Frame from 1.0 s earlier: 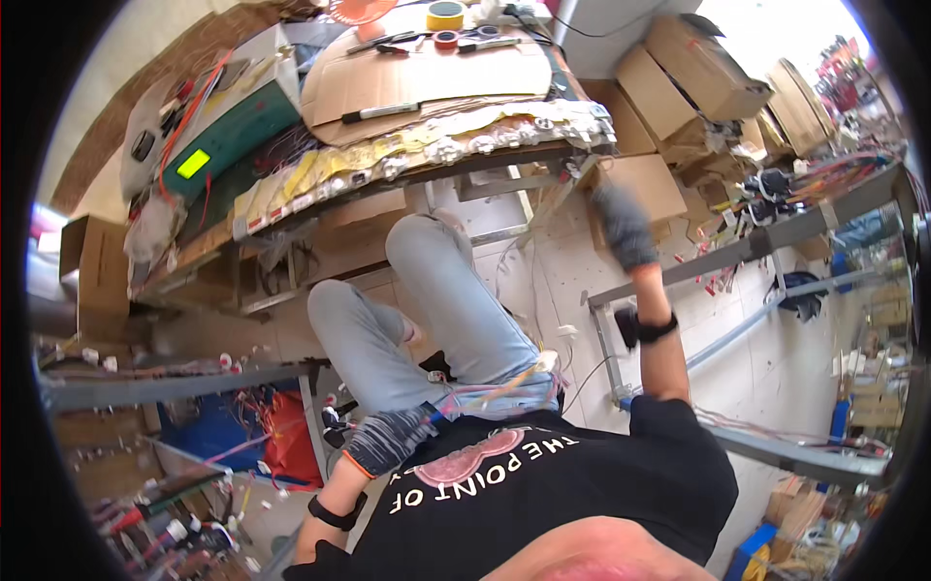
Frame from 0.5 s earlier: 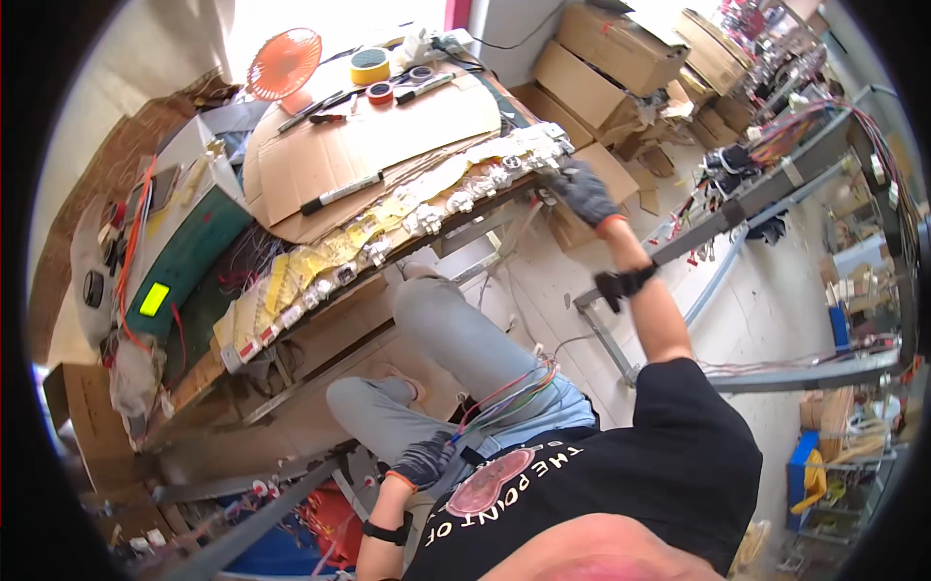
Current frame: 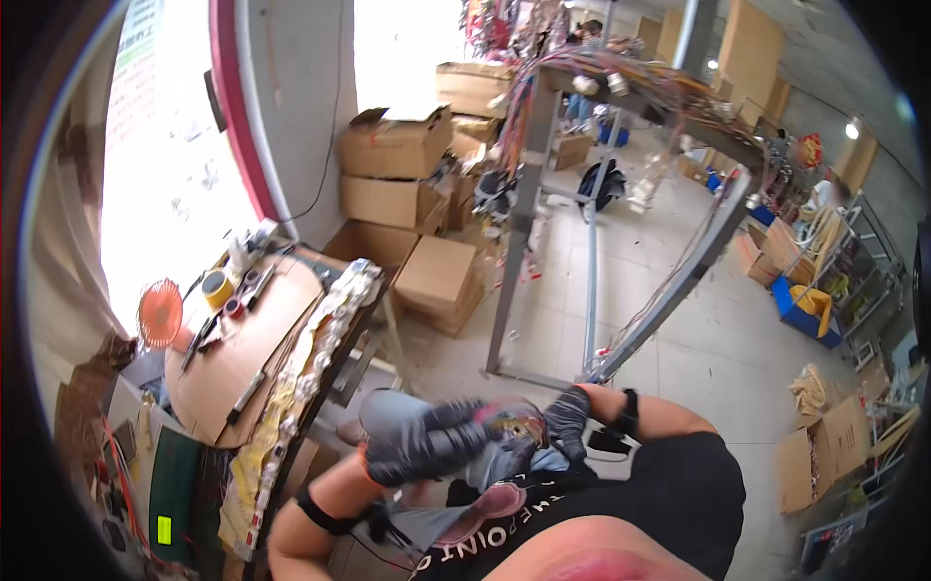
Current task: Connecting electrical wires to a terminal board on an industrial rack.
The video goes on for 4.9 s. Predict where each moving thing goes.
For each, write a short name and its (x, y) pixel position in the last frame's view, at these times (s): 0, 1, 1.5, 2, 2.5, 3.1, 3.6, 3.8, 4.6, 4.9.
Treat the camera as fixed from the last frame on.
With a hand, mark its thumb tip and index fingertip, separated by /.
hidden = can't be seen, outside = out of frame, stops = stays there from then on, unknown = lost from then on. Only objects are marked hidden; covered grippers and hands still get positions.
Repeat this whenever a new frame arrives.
multicolored wire harness with white connectors: (512, 421) (669, 94) hidden hidden hidden hidden hidden hidden hidden hidden
multicolored wire harness with black sleeves and blue tape: hidden hidden hidden hidden hidden outside (435, 529) (435, 499) (400, 442) (436, 491)
left hand: (496, 444)/(510, 429) (551, 52)/(557, 48) (442, 213)/(405, 189) unknown
right hand: (561, 461)/(522, 455) (796, 202)/(798, 190) (602, 282)/(609, 275) (334, 367)/(327, 349) (366, 358)/(358, 346) (500, 561)/outside (460, 537)/(456, 545) (441, 504)/(439, 516) (383, 375)/(381, 380) (374, 445)/(375, 449)

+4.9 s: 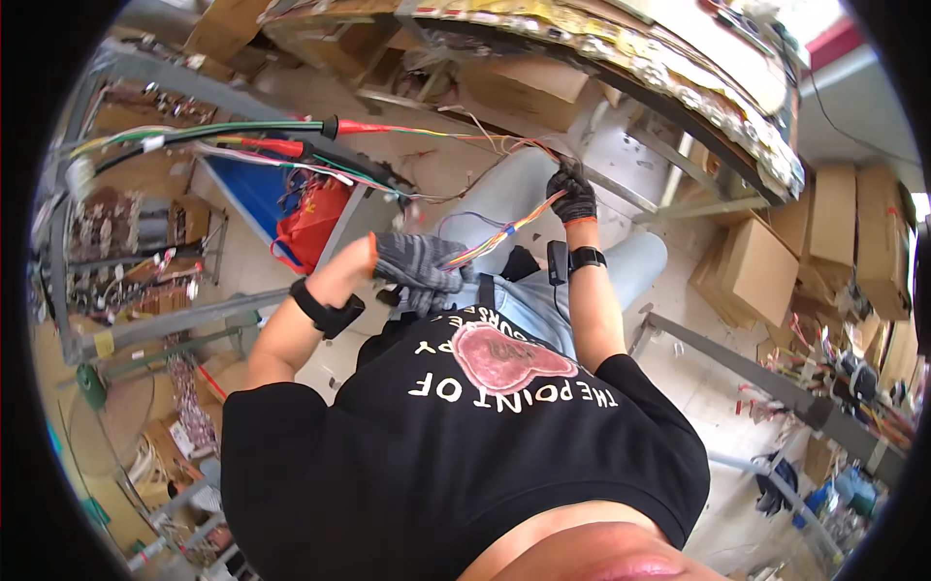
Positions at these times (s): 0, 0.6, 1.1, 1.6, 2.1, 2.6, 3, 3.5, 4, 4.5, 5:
multicolored wire harness with black sleeves and blue tape: (514, 228) (511, 245) (518, 177) (518, 296) (526, 238) (407, 257) (422, 222) (437, 210) (481, 245) (425, 194) (519, 286)
left hand: (455, 282)/(463, 277) (464, 288)/(457, 291) (407, 191)/(407, 164) (437, 268)/(437, 256) (423, 199)/(422, 177) (391, 151)/(416, 147) (364, 143)/(378, 134) (380, 154)/(387, 125) (425, 197)/(423, 197) (400, 139)/(375, 97) (431, 196)/(442, 207)
right hand: (570, 164)/(565, 164) (610, 202)/(608, 198) (746, 231)/(737, 215) (827, 415)/(835, 406) (713, 362)/(723, 363) (429, 264)/(431, 252) (421, 160)/(416, 157) (440, 163)/(450, 168) (453, 186)/(465, 164) (479, 211)/(468, 201) (664, 301)/(684, 292)

